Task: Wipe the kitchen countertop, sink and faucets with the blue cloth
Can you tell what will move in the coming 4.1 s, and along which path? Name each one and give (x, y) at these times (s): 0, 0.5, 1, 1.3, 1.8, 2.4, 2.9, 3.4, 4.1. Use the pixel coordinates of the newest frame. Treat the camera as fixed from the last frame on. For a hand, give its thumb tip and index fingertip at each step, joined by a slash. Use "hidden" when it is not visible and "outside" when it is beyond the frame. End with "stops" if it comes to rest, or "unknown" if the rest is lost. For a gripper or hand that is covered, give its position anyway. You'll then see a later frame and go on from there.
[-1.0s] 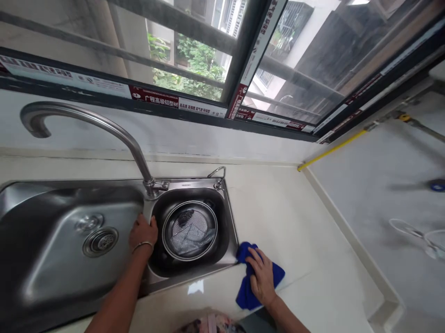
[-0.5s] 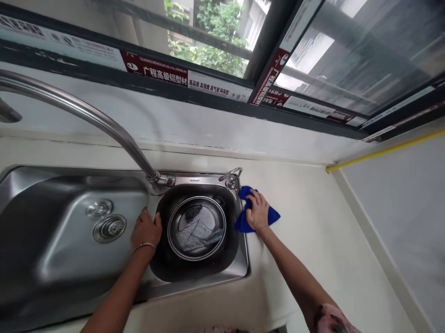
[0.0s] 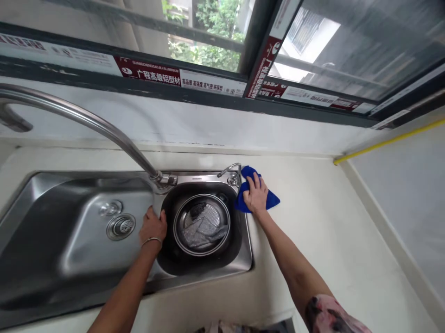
blue cloth: (254, 192) (254, 248) (254, 245) (248, 204) (248, 195) (256, 243) (248, 185) (248, 188) (257, 243)
right hand: (248, 190)/(248, 177) (246, 254)/(241, 247) (249, 246)/(243, 240) (243, 206)/(239, 203) (244, 195)/(240, 194) (252, 234)/(251, 224) (244, 181)/(239, 176) (243, 182)/(239, 174) (253, 239)/(247, 226)

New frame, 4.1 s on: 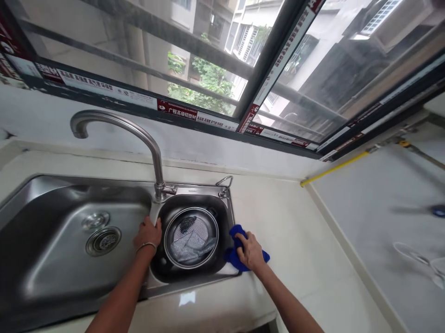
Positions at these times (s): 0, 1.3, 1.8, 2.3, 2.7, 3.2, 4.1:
blue cloth: (244, 251) (237, 206) (232, 211) (226, 222) (217, 210) (214, 211) (208, 198)
right hand: (241, 247)/(235, 236) (230, 203)/(228, 192) (226, 204)/(227, 198) (222, 213)/(228, 204) (219, 206)/(223, 202) (215, 208)/(220, 199) (208, 198)/(214, 185)

